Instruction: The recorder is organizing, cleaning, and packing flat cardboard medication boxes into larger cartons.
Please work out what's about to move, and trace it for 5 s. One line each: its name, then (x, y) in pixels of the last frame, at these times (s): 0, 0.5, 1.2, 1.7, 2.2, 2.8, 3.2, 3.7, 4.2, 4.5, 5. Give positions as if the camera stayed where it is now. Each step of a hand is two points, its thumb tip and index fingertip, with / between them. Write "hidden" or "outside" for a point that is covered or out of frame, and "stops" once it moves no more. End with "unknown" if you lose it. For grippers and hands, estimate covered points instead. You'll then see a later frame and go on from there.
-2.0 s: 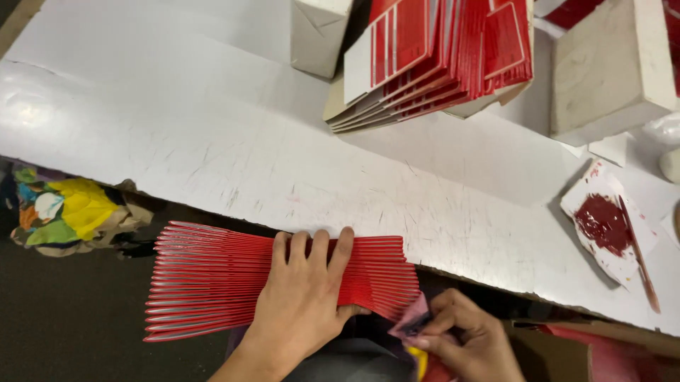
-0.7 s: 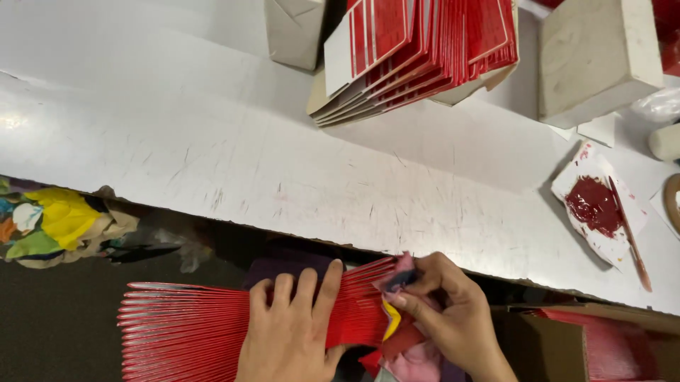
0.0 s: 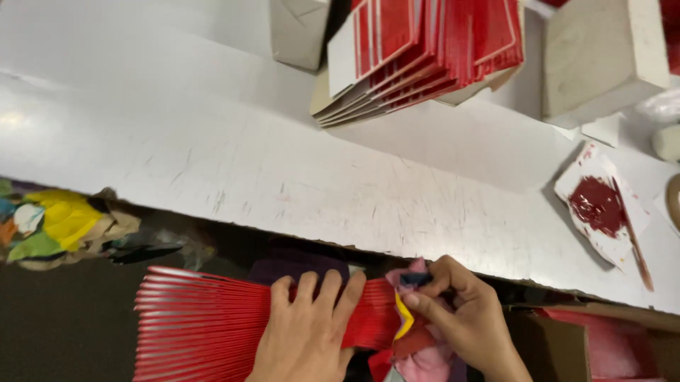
bundle of flat red medication boxes: (263, 323) (263, 306) (218, 324) (146, 356) (161, 363) (175, 358) (212, 326) (177, 346) (191, 352) (201, 366) (159, 263)
multicolored cloth rag: (412, 324) (411, 340) (302, 254) (180, 338) (191, 352) outside (281, 273) (238, 333) (222, 364) (231, 364) outside
left hand: (350, 352)/(357, 270) (343, 333)/(338, 245) (154, 377)/(224, 263) (104, 381)/(181, 277) outside/(187, 298) (156, 360)/(205, 281) (165, 371)/(219, 284) (145, 375)/(210, 280) (168, 373)/(226, 277) (177, 371)/(232, 287) (190, 354)/(230, 284)
right hand: (408, 301)/(423, 306) (410, 334)/(425, 333) (324, 224)/(315, 196) (170, 351)/(123, 323) (136, 358)/(110, 332) outside/(75, 332) (287, 205)/(226, 212) (232, 344)/(239, 291) (190, 367)/(165, 326) (166, 365)/(176, 342) outside

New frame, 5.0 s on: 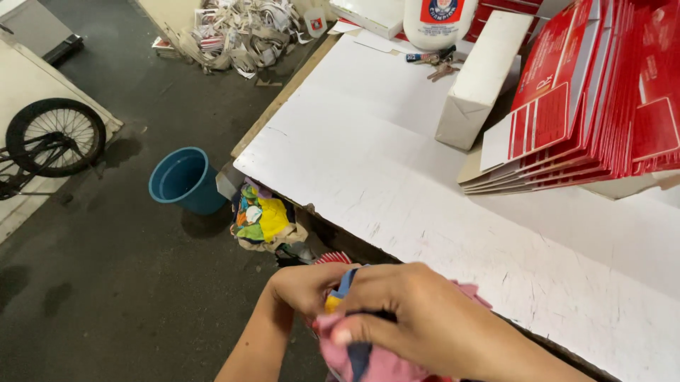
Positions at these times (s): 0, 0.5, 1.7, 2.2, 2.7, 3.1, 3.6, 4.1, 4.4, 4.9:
bundle of flat red medication boxes: (331, 261) (330, 336) (348, 328) (322, 322) (360, 330) (331, 299) (345, 332) (332, 300) (343, 262) (337, 327)
multicolored cloth rag: (370, 345) (376, 324) (421, 320) (370, 335) (422, 300) (378, 332) (399, 337) (388, 332) (385, 330) (406, 333)
left hand: (337, 336)/(372, 295) (330, 341)/(371, 291) (329, 336)/(372, 290) (329, 338)/(373, 290) (327, 344)/(379, 288) (341, 340)/(386, 282) (341, 338)/(382, 282) (344, 337)/(385, 282) (340, 338)/(382, 285) (334, 342)/(383, 292)
right hand: (342, 358)/(331, 330) (380, 350)/(353, 307) (413, 307)/(403, 290) (349, 363)/(341, 333) (406, 249)/(401, 265) (372, 366)/(360, 335) (385, 303)/(382, 293) (376, 357)/(371, 329) (379, 358)/(377, 329) (394, 354)/(382, 321)

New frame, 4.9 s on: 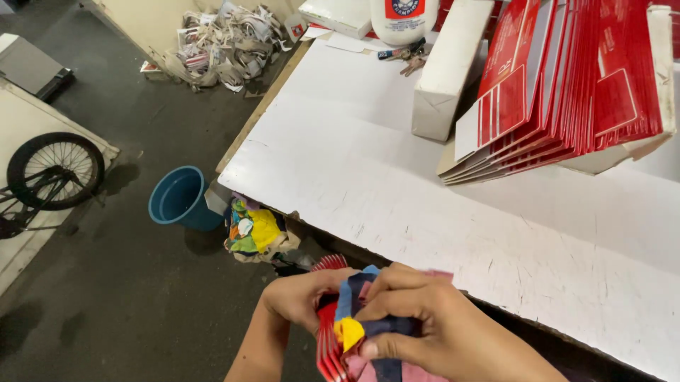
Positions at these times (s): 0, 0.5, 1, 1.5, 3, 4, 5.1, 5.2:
bundle of flat red medication boxes: (329, 334) (354, 337) (356, 334) (346, 333) (367, 299) (364, 326) (368, 333) (369, 329)
multicolored cloth rag: (382, 331) (418, 338) (434, 320) (420, 328) (515, 336) (496, 330) (508, 350) (519, 348)
left hand: (327, 349)/(373, 294) (328, 353)/(375, 296) (329, 349)/(372, 302) (319, 343)/(361, 296) (367, 332)/(393, 271) (454, 364)/(445, 303) outside/(456, 307) outside/(458, 306)
right hand: (372, 353)/(359, 322) (403, 323)/(399, 312) (438, 272)/(424, 279) (398, 289)/(390, 299) (547, 301)/(536, 309) (521, 285)/(522, 292) (510, 312)/(523, 322) (517, 311)/(527, 321)

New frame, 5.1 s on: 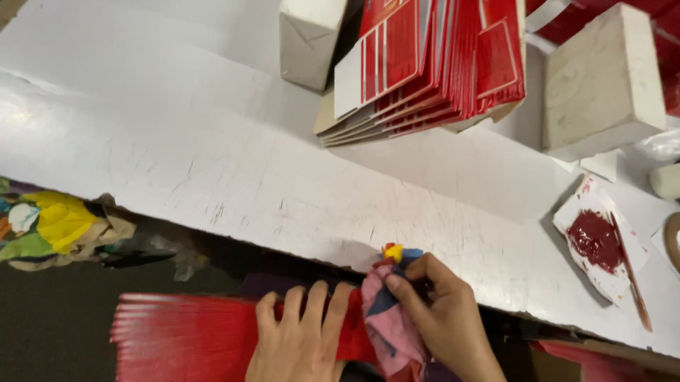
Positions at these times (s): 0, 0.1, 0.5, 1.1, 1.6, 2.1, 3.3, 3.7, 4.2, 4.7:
bundle of flat red medication boxes: (244, 335) (245, 330) (247, 330) (254, 334) (260, 335) (261, 333) (255, 331) (257, 338) (265, 336) (270, 340)
multicolored cloth rag: (391, 313) (400, 308) (403, 305) (415, 330) (414, 354) (439, 347) (410, 354) (395, 348) (459, 353) (469, 270)
left hand: (348, 355)/(341, 280) (346, 355)/(343, 278) (348, 355)/(344, 281) (351, 352)/(349, 273) (347, 351)/(347, 273) (344, 356)/(339, 274) (337, 353)/(335, 273) (336, 355)/(341, 274) (345, 357)/(343, 276) (340, 377)/(334, 287)
right hand: (391, 275)/(402, 281) (397, 273)/(405, 280) (400, 269)/(409, 273) (415, 308)/(423, 301) (418, 344)/(426, 317) (448, 307)/(438, 292) (413, 343)/(422, 347) (406, 327)/(421, 333) (484, 319)/(484, 304) (572, 333)/(581, 287)

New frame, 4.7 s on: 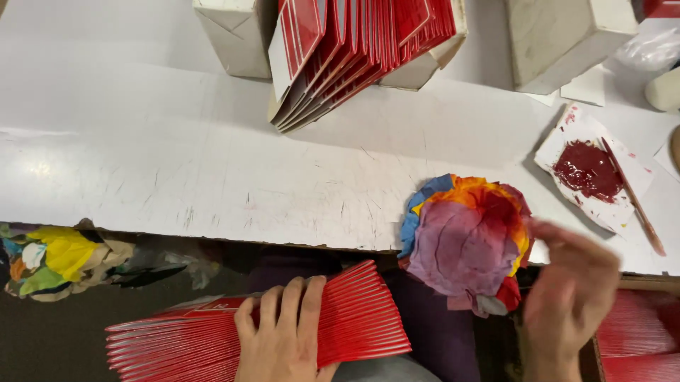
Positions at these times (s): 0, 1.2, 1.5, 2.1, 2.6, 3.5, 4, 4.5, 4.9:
bundle of flat red medication boxes: (260, 335) (269, 309) (155, 375) outside (134, 380) outside outside (156, 381) (180, 356)
left hand: (337, 362)/(316, 276) (190, 372)/(174, 268) (20, 300)/(91, 287) (38, 311)/(193, 316) (38, 288)/(190, 314) outside/(103, 353) outside/(163, 294) (0, 318)/(159, 276) (27, 318)/(157, 275)
right hand: (542, 281)/(551, 233) (287, 338)/(274, 269) outside/(215, 312) (223, 346)/(174, 305) (214, 337)/(169, 256) unknown

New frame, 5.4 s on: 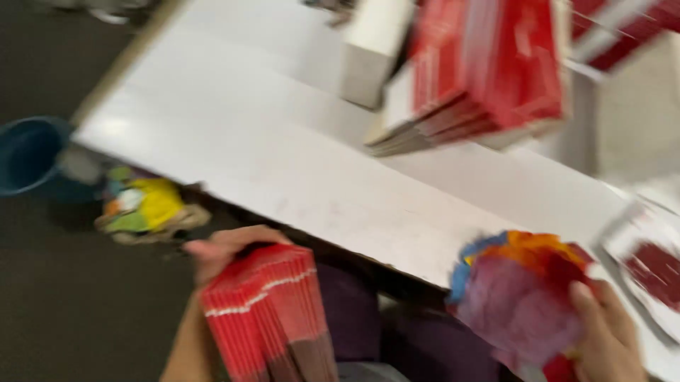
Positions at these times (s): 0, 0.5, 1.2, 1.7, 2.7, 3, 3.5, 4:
bundle of flat red medication boxes: (268, 316) (268, 321) (279, 317) (291, 320) (298, 312) (305, 324) (309, 316) (313, 313)
multicolored cloth rag: (523, 297) (277, 287) (285, 276) (286, 272) (304, 274) (272, 284) (288, 274) (283, 273)
left hand: (181, 249)/(279, 243) (194, 245)/(286, 238) (209, 249)/(288, 245) (218, 251)/(293, 243) (238, 243)/(298, 236) (261, 230)/(297, 233) (243, 242)/(295, 238) (280, 245)/(292, 229)
right hand: (565, 281)/(552, 278) (291, 270)/(280, 250) (300, 236)/(293, 234) (285, 277)/(276, 259) (298, 246)/(298, 242) (291, 291)/(274, 263) (294, 269)/(284, 252) (274, 265)/(276, 256)

